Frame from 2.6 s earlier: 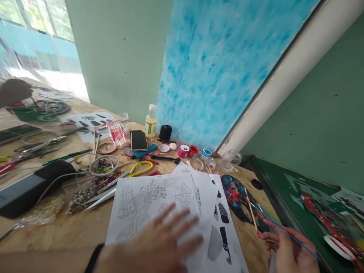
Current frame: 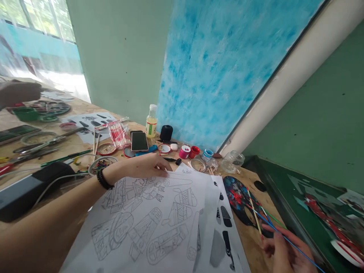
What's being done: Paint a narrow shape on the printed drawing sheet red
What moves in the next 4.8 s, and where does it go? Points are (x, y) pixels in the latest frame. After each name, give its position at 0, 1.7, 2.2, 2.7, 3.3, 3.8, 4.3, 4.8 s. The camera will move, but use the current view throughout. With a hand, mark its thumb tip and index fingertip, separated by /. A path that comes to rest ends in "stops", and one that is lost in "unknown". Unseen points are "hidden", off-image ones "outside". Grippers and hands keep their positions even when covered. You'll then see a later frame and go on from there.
white sheet with faint line drawings: (142, 224) hidden (135, 194) (168, 229) (180, 231) (173, 239) (165, 232) (157, 223)
thin blue paintbrush: (287, 240) (290, 242) (295, 243) (297, 246) (301, 252) (297, 247) stops
right hand: (271, 228)/(274, 230) (278, 232)/(278, 231) (278, 232)/(278, 232) (281, 232)/(274, 227) (286, 236)/(277, 230) stops

